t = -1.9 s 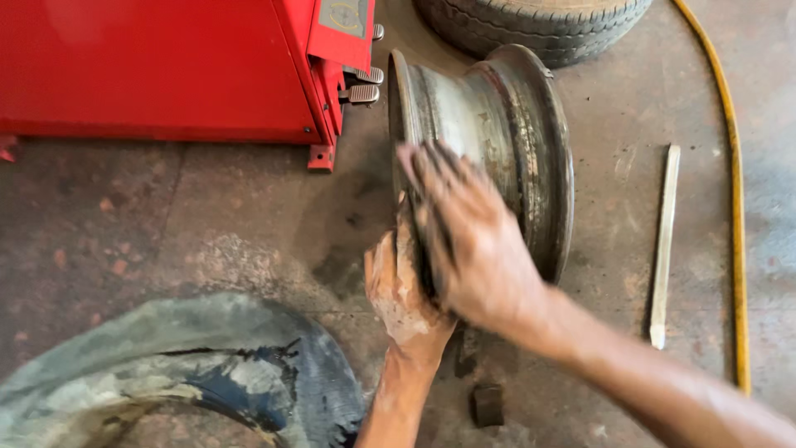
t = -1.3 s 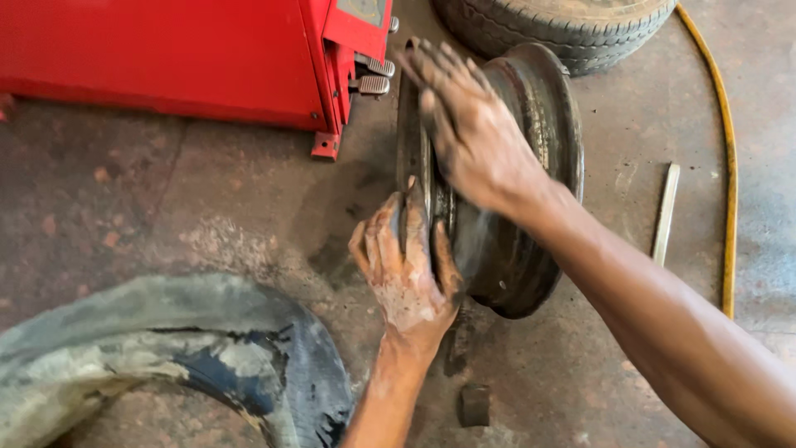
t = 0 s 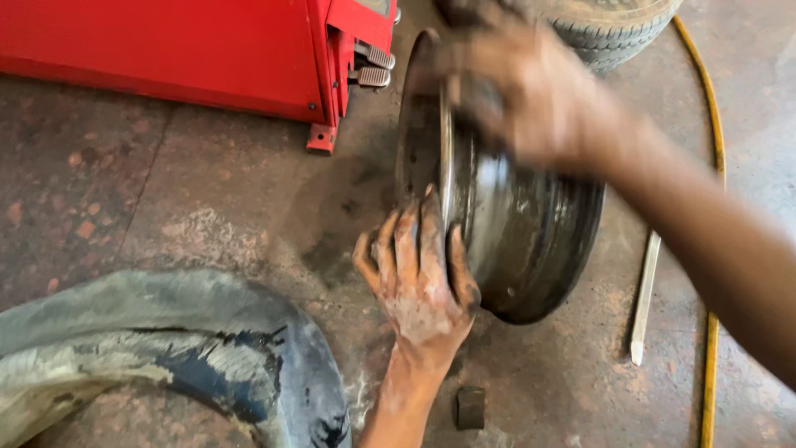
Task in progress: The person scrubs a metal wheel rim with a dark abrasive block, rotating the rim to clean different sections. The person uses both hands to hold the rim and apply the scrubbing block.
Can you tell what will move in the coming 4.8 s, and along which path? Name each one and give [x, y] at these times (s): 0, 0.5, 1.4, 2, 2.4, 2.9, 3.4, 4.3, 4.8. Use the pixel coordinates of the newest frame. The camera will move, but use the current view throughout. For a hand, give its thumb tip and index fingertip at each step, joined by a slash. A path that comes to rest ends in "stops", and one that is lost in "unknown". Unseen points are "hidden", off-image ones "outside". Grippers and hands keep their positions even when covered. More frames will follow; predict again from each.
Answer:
metal wheel rim: [500, 178] [497, 183] [497, 209] [508, 203] [506, 192] [501, 200] [509, 195] [501, 203] [503, 207]
dark maroon abrasive pad: [427, 71] [415, 161] [429, 53] hidden hidden hidden [427, 109] [441, 109] [475, 165]
left hand: [454, 232]/[429, 196] [448, 231]/[424, 194] [431, 212]/[390, 201] [419, 204]/[366, 165] [408, 203]/[367, 162] [420, 224]/[405, 181] [415, 259]/[400, 214] stops
right hand: [451, 90]/[425, 79] [450, 183]/[408, 149] [454, 62]/[428, 39] [443, 180]/[416, 148] [446, 194]/[422, 128] [431, 144]/[420, 118] [447, 146]/[448, 90] [463, 138]/[443, 116] [472, 216]/[470, 165]

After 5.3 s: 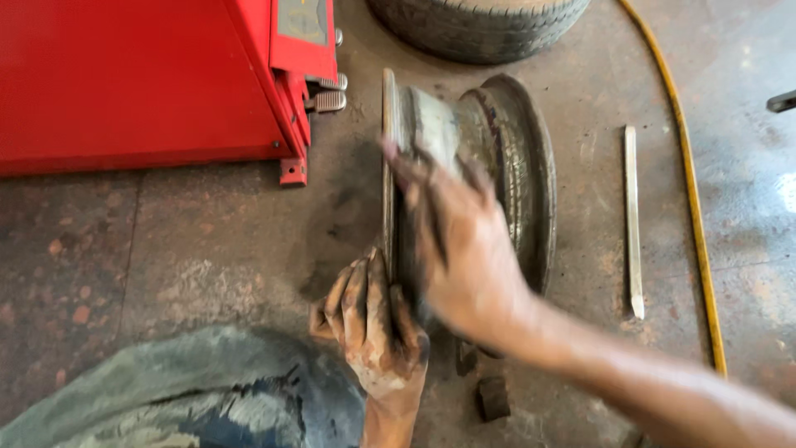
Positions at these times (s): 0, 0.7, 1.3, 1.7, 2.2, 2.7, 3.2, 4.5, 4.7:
metal wheel rim: [469, 209] [467, 212] [452, 178] [454, 166] [472, 223] [463, 210] [462, 214] [471, 196] [475, 187]
dark maroon abrasive pad: [396, 157] [397, 124] [377, 35] [364, 30] [363, 237] [362, 216] [361, 197] hidden hidden
left hand: [392, 287]/[373, 255] [395, 302]/[372, 271] [389, 243]/[362, 210] [409, 259]/[374, 220] [426, 250]/[318, 216] [411, 240]/[322, 208] [415, 238]/[352, 204] [413, 191]/[385, 167] [416, 193]/[355, 175]
right hand: [423, 165]/[395, 109] [420, 111]/[405, 116] [388, 32]/[395, 38] [380, 26]/[369, 17] [406, 233]/[370, 207] [389, 106]/[366, 92] [389, 199]/[346, 154] [385, 83]/[376, 63] [388, 111]/[372, 90]

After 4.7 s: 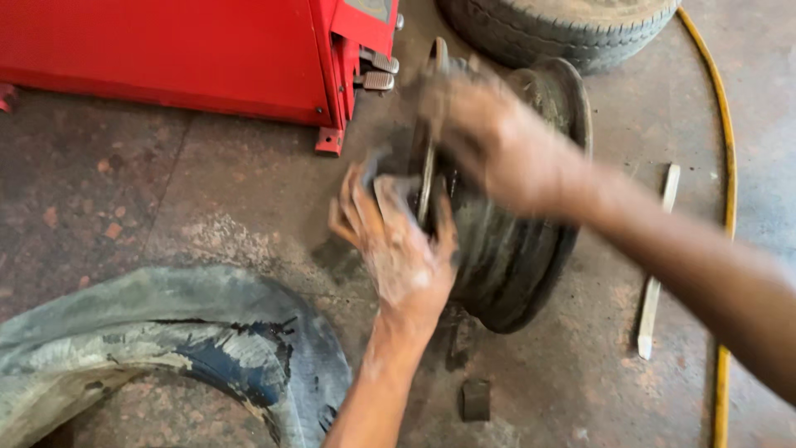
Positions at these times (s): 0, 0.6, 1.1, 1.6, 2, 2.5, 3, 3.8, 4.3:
metal wheel rim: [500, 189] [491, 169] [488, 161] [490, 149] [470, 156] [472, 150] [469, 150] [475, 164] [492, 172]
dark maroon abrasive pad: hidden hidden [427, 33] outside hidden hidden hidden hidden hidden
left hand: [443, 185]/[391, 158] [445, 174]/[390, 153] [434, 172]/[411, 150] [420, 214]/[401, 171] [433, 194]/[407, 144] [436, 166]/[375, 138] [435, 151]/[363, 123] [436, 209]/[404, 190] [413, 188]/[411, 153]
right hand: [432, 104]/[420, 83] [425, 133]/[411, 128] [437, 86]/[422, 37] outside [426, 129]/[389, 87] [423, 132]/[395, 127] [417, 91]/[391, 57] [443, 89]/[404, 70] [450, 96]/[433, 43]

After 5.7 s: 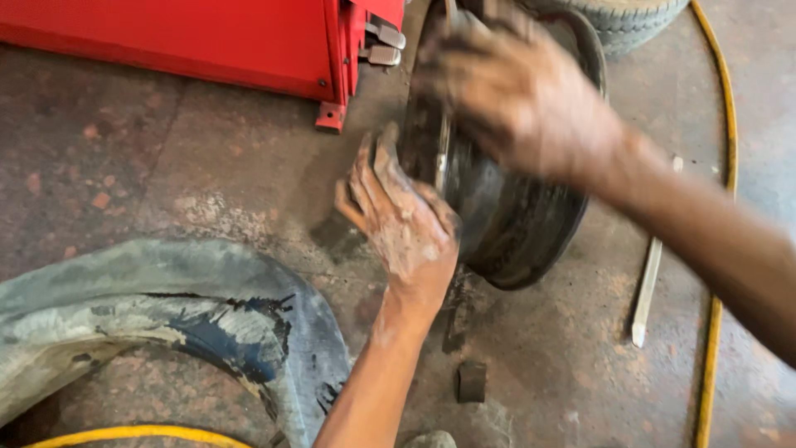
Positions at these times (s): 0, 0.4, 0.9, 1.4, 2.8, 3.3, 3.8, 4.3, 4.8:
metal wheel rim: [504, 139] [496, 148] [503, 133] [498, 141] [499, 124] [495, 126] [490, 117] stops
dark maroon abrasive pad: hidden [434, 101] [430, 24] hidden hidden [505, 151] hidden hidden hidden
left hand: [418, 182]/[386, 128] [419, 171]/[384, 118] [444, 172]/[418, 127] [456, 164]/[431, 109] [444, 56]/[440, 14] [445, 104]/[414, 67] [455, 86]/[428, 34] [455, 36]/outside [456, 59]/[429, 8]
right hand: [458, 116]/[414, 90] [475, 144]/[413, 128] [456, 61]/[434, 24] [498, 38]/[480, 8] [475, 152]/[465, 105] [470, 197]/[493, 137] [477, 183]/[502, 119] [484, 121]/[517, 72] [497, 45]/[511, 22]

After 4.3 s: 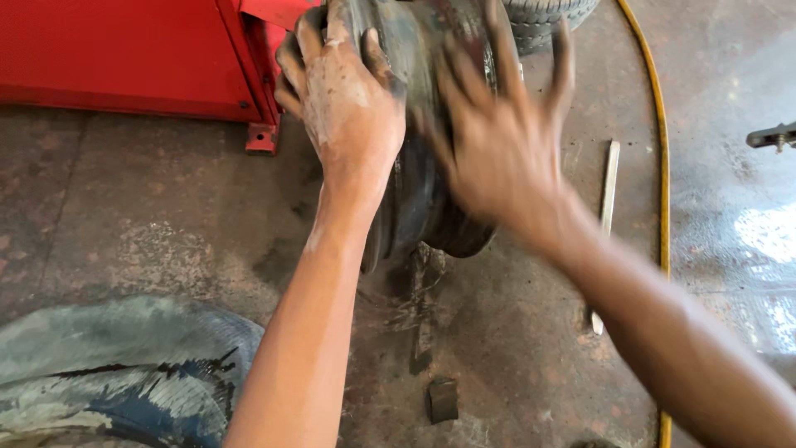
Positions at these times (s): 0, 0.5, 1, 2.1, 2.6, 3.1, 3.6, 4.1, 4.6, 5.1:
metal wheel rim: [420, 122] [422, 121] [431, 130] [428, 163] [431, 162] [433, 156] [439, 171] [437, 176] [463, 185] [474, 185]
dark maroon abrasive pad: hidden hidden hidden [537, 171] [525, 121] [514, 72] [552, 143] [604, 152] [521, 79] [595, 101]
left hand: [370, 36]/outside [376, 62]/[336, 10] [371, 119]/[346, 84] [372, 45]/outside [361, 44]/[318, 20] [365, 65]/[318, 23] [370, 93]/[317, 89] [388, 134]/[332, 168] [480, 188]/[442, 154] [487, 189]/[463, 163]
right hand: [417, 124]/[444, 66] [416, 41]/[429, 13] [412, 180]/[406, 124] [529, 168]/[538, 152] unknown

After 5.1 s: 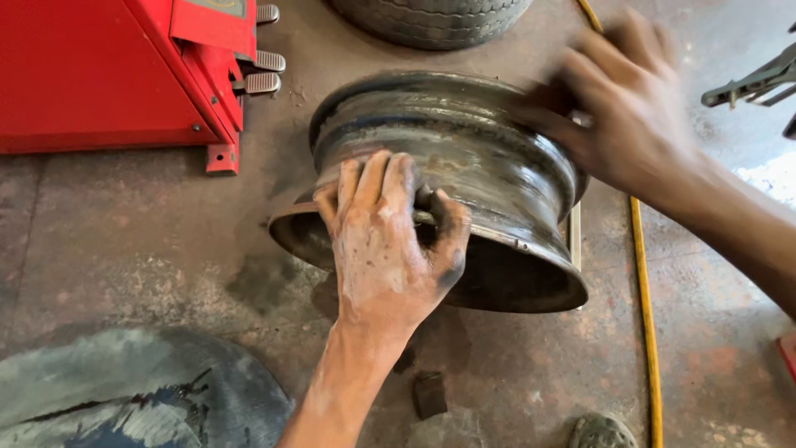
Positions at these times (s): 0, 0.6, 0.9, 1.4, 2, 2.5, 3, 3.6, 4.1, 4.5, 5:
metal wheel rim: [433, 192] [420, 196] [428, 191] [403, 172] [407, 184] [411, 185] [414, 174] [409, 180] [408, 179] [407, 177] [414, 186]
dark maroon abrasive pad: [550, 102] [491, 87] [566, 108] [499, 151] [452, 32] [451, 30] [464, 44] [506, 125] [449, 23] [477, 52] [449, 15]
left hand: [442, 196]/[416, 171] [449, 212]/[422, 167] [434, 181]/[419, 153] [352, 108]/[334, 94] [351, 99]/[294, 43] [343, 83]/[288, 41] [341, 74]/[295, 37] [343, 61]/[288, 27] [333, 62]/[306, 41] [334, 74]/[292, 34] [330, 70]/[292, 36]
right hand: [506, 117]/[539, 86] [463, 109]/[502, 75] [521, 118]/[542, 71] [482, 140]/[504, 123] [452, 64]/[460, 36] [454, 54]/[468, 26] [460, 73]/[468, 45] [472, 120]/[484, 95] [452, 57]/[457, 26] [461, 83]/[465, 52] [437, 49]/[455, 26]

